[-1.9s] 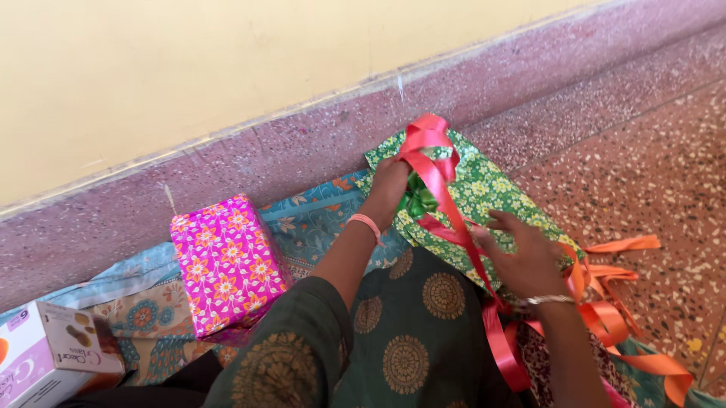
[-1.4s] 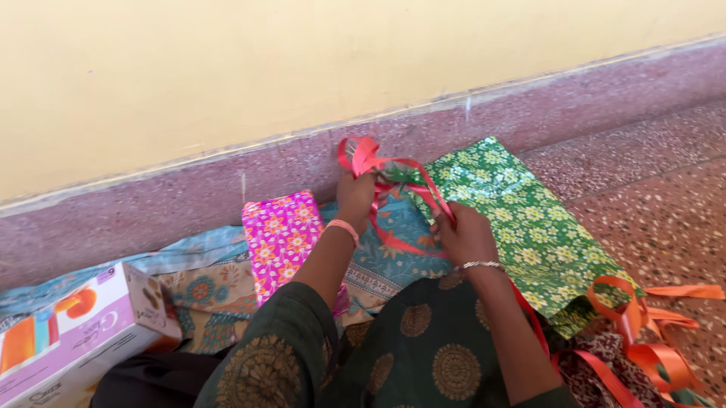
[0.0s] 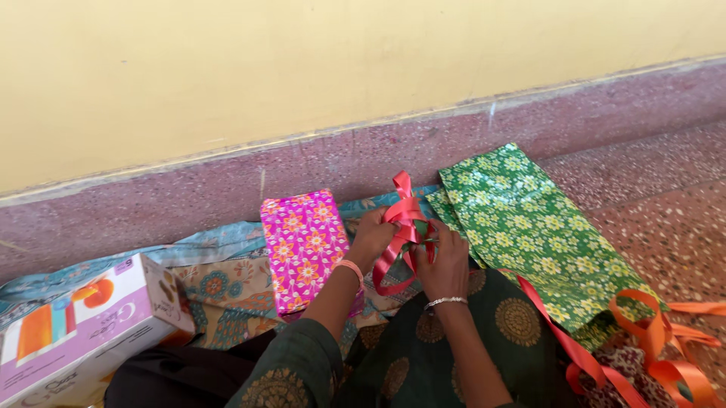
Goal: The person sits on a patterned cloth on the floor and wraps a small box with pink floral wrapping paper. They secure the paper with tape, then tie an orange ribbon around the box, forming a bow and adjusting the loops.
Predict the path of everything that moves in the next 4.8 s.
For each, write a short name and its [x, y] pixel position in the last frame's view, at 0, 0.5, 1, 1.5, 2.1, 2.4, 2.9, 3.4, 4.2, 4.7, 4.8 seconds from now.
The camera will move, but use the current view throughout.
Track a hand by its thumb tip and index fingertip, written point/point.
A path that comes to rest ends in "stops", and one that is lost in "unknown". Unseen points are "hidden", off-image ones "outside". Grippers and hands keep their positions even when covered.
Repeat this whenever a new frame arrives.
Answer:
red ribbon bunch with green bow: [404, 227] [463, 214] [413, 217] stops
long orange ribbon: [675, 372] [675, 372] [675, 372] [698, 346] [489, 176] [414, 179] [418, 205] [405, 186] [285, 242] [265, 236] [260, 241]
orange ribbon bow: [649, 329] [649, 329] [649, 329] [649, 329] [612, 322] [577, 288] [546, 266] stops
short orange ribbon strip: [695, 307] [695, 307] [695, 307] [689, 327] [509, 234] [445, 221] [433, 245] [447, 234] [439, 249] stops
left hand: [399, 224]/[404, 217] [483, 213]/[442, 169] [617, 321]/[639, 272] [593, 293]/[618, 287] [449, 173]/[452, 172] [365, 182]/[358, 160] [409, 206]/[411, 206] [365, 192]/[368, 181] [304, 219]/[309, 206] [283, 225]/[291, 221] [298, 226]/[306, 226]
right hand: [417, 250]/[432, 222] [486, 240]/[491, 212] [632, 333]/[677, 305] [605, 298]/[611, 290] [506, 229]/[520, 220] [465, 219]/[473, 209] [441, 216]/[443, 209] [465, 216]/[474, 214] [307, 256]/[313, 256] [313, 260]/[328, 215] [295, 253]/[309, 215]

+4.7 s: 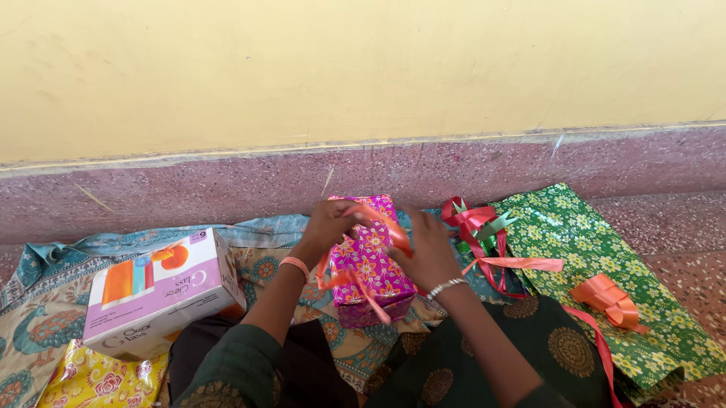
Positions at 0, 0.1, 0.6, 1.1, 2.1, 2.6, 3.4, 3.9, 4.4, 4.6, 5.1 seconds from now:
long orange ribbon: [372, 218] [372, 220] [374, 226] [371, 218] [367, 248] [373, 239] [376, 238] [380, 225] [375, 237] [379, 233] [376, 239]
left hand: [360, 215]/[367, 213] [378, 218]/[382, 220] [329, 212]/[331, 220] [326, 213]/[323, 224] [376, 222]/[368, 201] [368, 233]/[370, 213] [363, 242]/[356, 227] [355, 237]/[355, 221] [362, 239]/[364, 226] [365, 240]/[364, 226] [370, 234]/[366, 229]
right hand: [388, 252]/[408, 212] [374, 242]/[391, 209] [435, 231]/[443, 236] [439, 249]/[449, 213] [358, 260]/[373, 219] [387, 247]/[391, 223] [394, 246]/[400, 224] [417, 246]/[427, 220] [387, 235]/[391, 237] [401, 230]/[409, 235] [381, 236]/[389, 234]

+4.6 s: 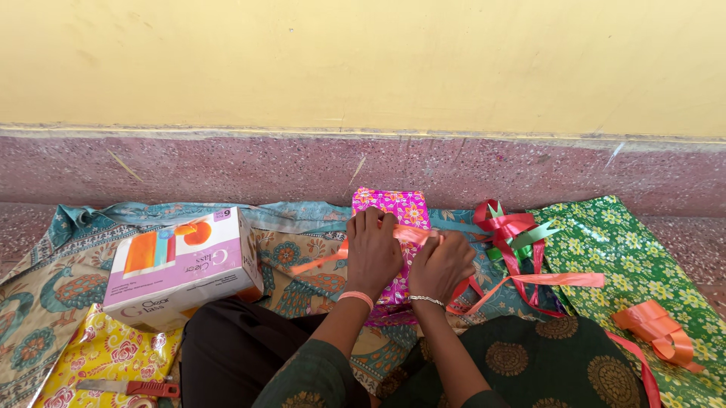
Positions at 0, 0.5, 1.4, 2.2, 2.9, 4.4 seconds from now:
long orange ribbon: [408, 233] [405, 241] [410, 235] [408, 242] [418, 235] [328, 295]
left hand: [392, 239]/[392, 224] [397, 234]/[394, 227] [382, 241]/[388, 229] [391, 235]/[388, 230] [391, 230]/[385, 224] [359, 211]/[339, 196]
right hand: [432, 233]/[439, 238] [409, 237]/[417, 235] [427, 237]/[437, 237] [419, 243]/[436, 238] [444, 276]/[444, 249] [433, 221]/[446, 213]

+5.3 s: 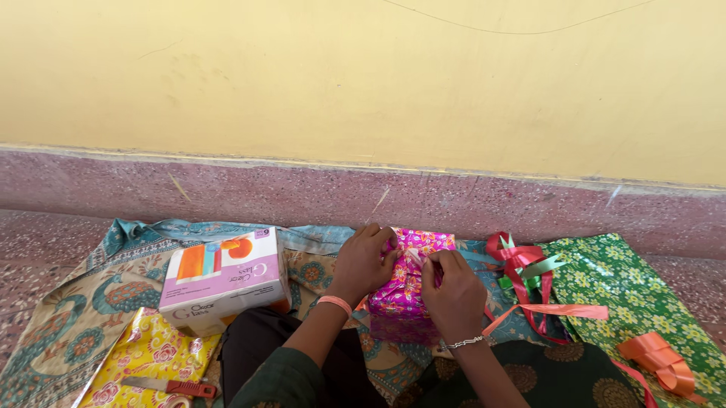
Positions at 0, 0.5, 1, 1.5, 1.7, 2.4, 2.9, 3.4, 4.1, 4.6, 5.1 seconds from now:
left hand: [399, 253]/[391, 246] [389, 255]/[386, 246] [387, 243]/[387, 244] [388, 245]/[388, 244] [386, 245]/[387, 245] [392, 262]/[383, 259] [387, 263]/[377, 263] [387, 262]/[375, 265] [386, 260]/[375, 264] [385, 261]/[371, 266] [391, 264]/[384, 263]
right hand: [427, 261]/[433, 261] [406, 270]/[411, 270] [407, 280]/[406, 278] [419, 272]/[406, 269] [410, 276]/[400, 264] [405, 276]/[400, 259] stops

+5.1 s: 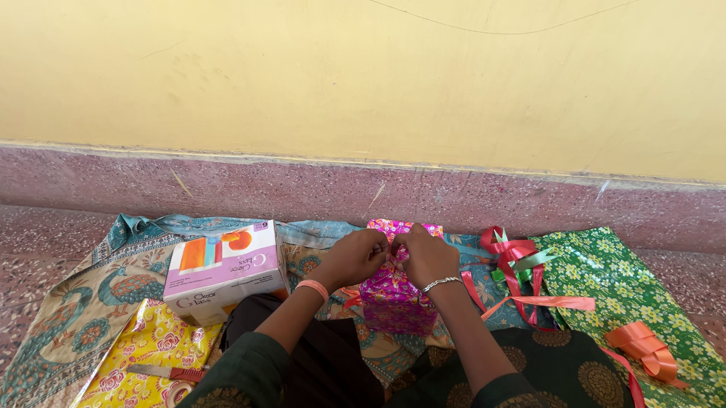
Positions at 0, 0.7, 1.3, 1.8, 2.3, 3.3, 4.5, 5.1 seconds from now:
left hand: [387, 255]/[380, 254] [381, 248]/[377, 256] [381, 254]/[374, 259] [373, 248]/[368, 255] [379, 245]/[372, 251] [358, 235]/[356, 244] [338, 202]/[338, 196] [393, 240]/[403, 213]

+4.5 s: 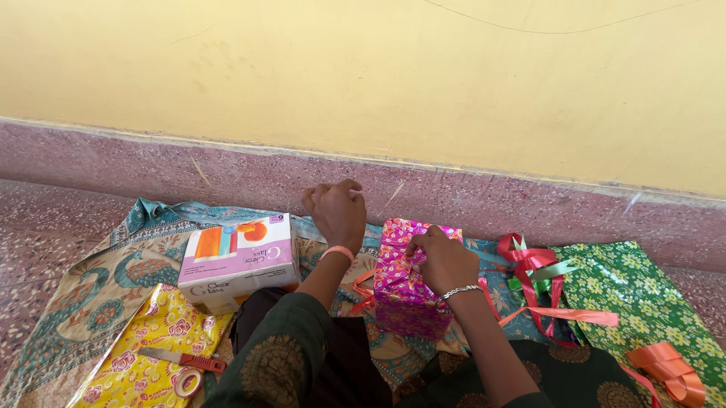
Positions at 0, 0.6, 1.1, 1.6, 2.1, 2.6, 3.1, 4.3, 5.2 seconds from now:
pink floral wrapped box: [414, 279] [416, 284] [415, 281] [414, 279] [425, 267] [429, 260] [423, 257] stops
left hand: [358, 195]/[359, 189] [414, 237]/[426, 210] [410, 252]/[381, 210] [408, 258]/[382, 218] [407, 259]/[378, 217] [413, 255]/[383, 214] stops
right hand: [413, 271]/[413, 256] [419, 266]/[419, 247] [414, 268]/[421, 250] [418, 266]/[419, 252] [317, 255]/[312, 232] [273, 252]/[264, 231] [278, 238]/[264, 236] [274, 242]/[273, 246] [275, 251]/[277, 248]

